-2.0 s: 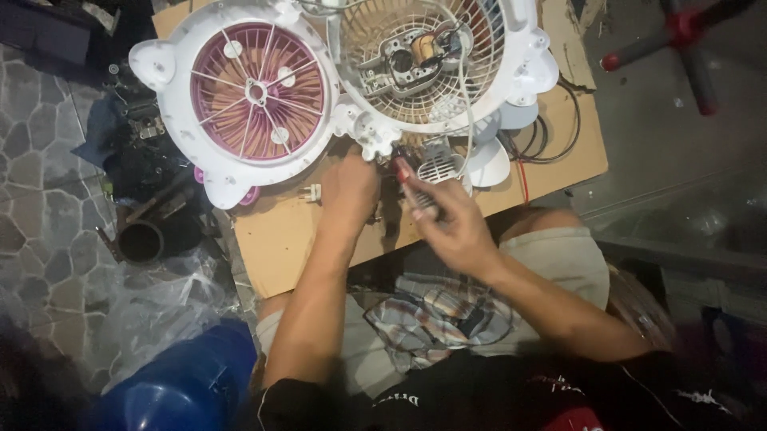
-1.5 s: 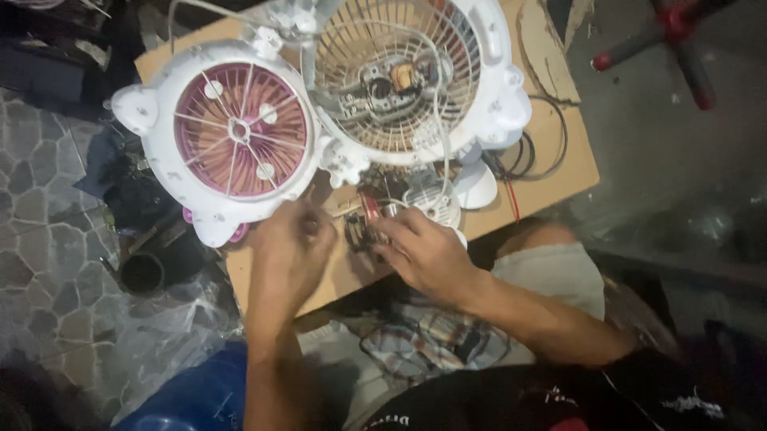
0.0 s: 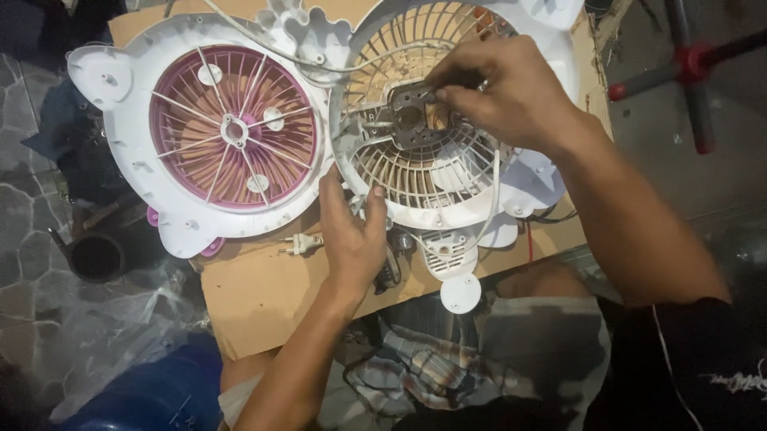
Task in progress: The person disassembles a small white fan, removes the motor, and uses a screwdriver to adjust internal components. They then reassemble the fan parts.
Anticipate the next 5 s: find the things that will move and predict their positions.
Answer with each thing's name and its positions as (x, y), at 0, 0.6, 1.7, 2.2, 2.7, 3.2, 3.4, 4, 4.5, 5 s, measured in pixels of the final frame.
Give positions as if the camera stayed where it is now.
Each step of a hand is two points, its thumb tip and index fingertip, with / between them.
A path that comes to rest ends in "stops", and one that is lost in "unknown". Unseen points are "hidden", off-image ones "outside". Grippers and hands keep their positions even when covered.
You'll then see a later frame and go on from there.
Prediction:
right hand: (438, 92)/(429, 85) (442, 76)/(439, 69) (455, 75)/(433, 91) (424, 149)/(437, 77) (438, 147)/(426, 86) (437, 150)/(433, 86) (436, 149)/(440, 93) (437, 136)/(443, 70) (444, 146)/(432, 76) (440, 147)/(432, 79)

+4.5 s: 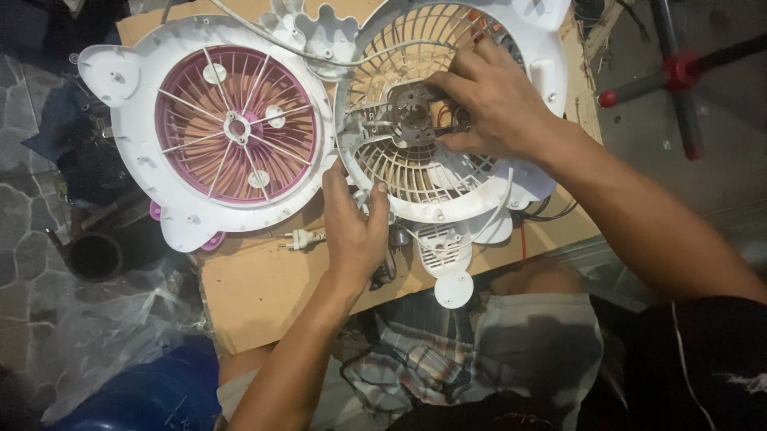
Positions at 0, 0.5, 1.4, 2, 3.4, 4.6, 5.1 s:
metal fan motor with yellow coil: (427, 114) (425, 116) (427, 114) (426, 104) (433, 90) (415, 109) (416, 108)
left hand: (376, 183)/(350, 154) (376, 183)/(349, 156) (376, 182)/(351, 156) (391, 177)/(370, 162) (377, 177)/(377, 175) (377, 177)/(376, 185) (384, 176)/(377, 185)
right hand: (442, 147)/(431, 78) (438, 148)/(431, 81) (430, 152)/(430, 65) (374, 169)/(369, 145) (430, 119)/(426, 51) (433, 123)/(409, 72) (432, 137)/(423, 71)

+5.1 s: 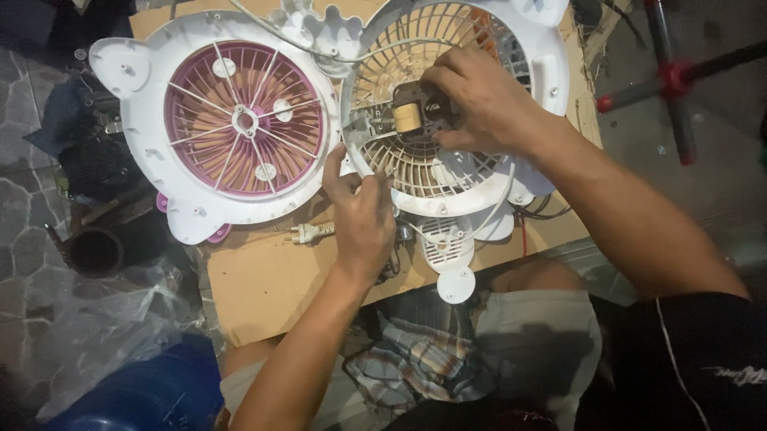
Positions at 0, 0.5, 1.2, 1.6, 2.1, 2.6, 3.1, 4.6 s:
metal fan motor with yellow coil: (419, 111) (419, 116) (430, 111) (443, 107) (444, 90) (445, 89) (429, 100) (415, 130)
right hand: (435, 141)/(427, 75) (432, 143)/(425, 78) (444, 140)/(441, 78) (457, 110)/(451, 83) (448, 73)/(463, 92) (429, 82)/(473, 75) (413, 96)/(461, 81) (429, 159)/(402, 99)

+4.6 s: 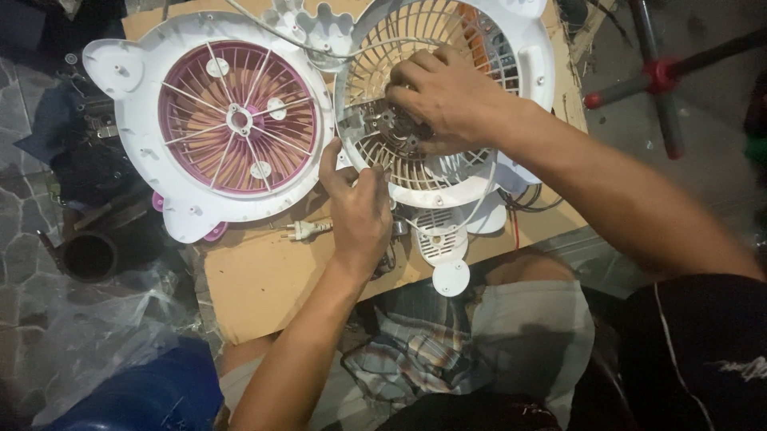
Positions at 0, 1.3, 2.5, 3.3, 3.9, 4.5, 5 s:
metal fan motor with yellow coil: (405, 125) (417, 106) stops
right hand: (419, 153)/(392, 94) (429, 141)/(432, 77) (430, 140)/(419, 80) (445, 138)/(424, 67) (437, 135)/(428, 73) (436, 136)/(424, 76) (431, 132)/(420, 77)

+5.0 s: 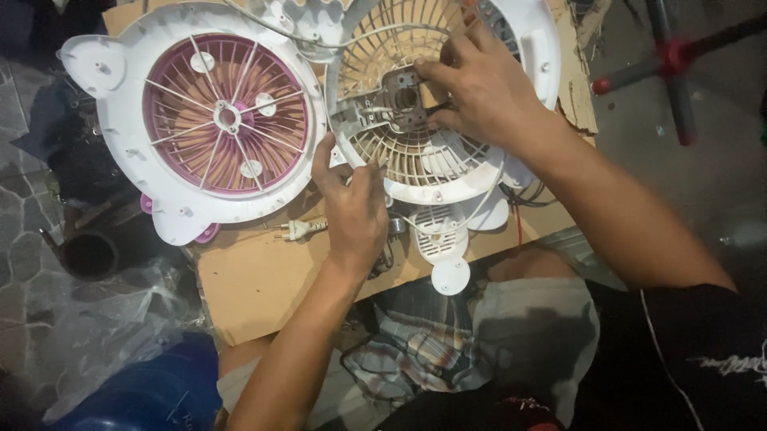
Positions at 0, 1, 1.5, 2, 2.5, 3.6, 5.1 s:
metal fan motor with yellow coil: (418, 98) (422, 95) (422, 95) (422, 95) (422, 95) (436, 103) (443, 99)
white fan housing with white grille: (441, 86) (452, 91) (450, 84) (451, 82) (443, 85) (466, 85) (471, 86)
small metal screw: hidden (394, 167) (436, 72) (420, 69) hidden hidden hidden
left hand: (377, 167)/(371, 181) (398, 162)/(386, 162) (389, 170)/(384, 161) (392, 169)/(384, 159) (397, 170)/(385, 148) (402, 181)/(397, 157) (405, 182)/(405, 163)
right hand: (430, 125)/(418, 67) (398, 179)/(395, 163) (451, 63)/(446, 68) (429, 69)/(429, 63) (413, 131)/(414, 128) (440, 130)/(441, 63) (445, 121)/(443, 60)

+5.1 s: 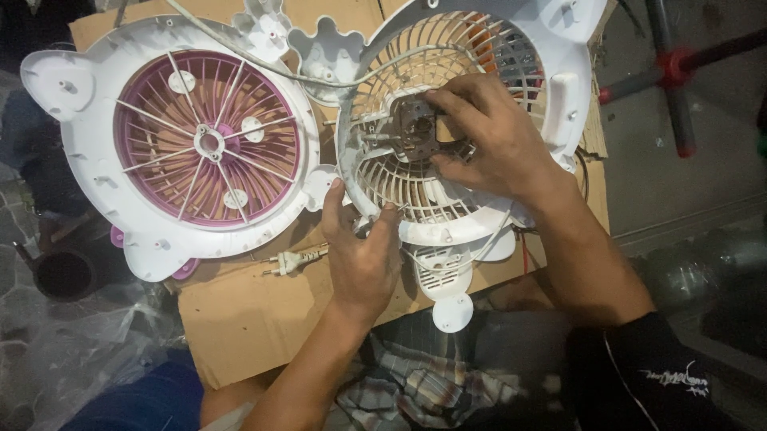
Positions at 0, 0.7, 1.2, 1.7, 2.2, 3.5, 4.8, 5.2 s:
metal fan motor with yellow coil: (431, 127) (449, 111) (443, 101) (430, 125) stops
left hand: (391, 216)/(391, 199) (395, 210)/(386, 210) (397, 211)/(388, 206) (391, 208)/(385, 209) stops
right hand: (433, 152)/(431, 92) (460, 140)/(438, 71) (473, 76)/(443, 84) (434, 138)/(416, 104) (431, 136)/(418, 99) (442, 160)/(433, 96) (456, 151)/(437, 90) (451, 153)/(432, 94)

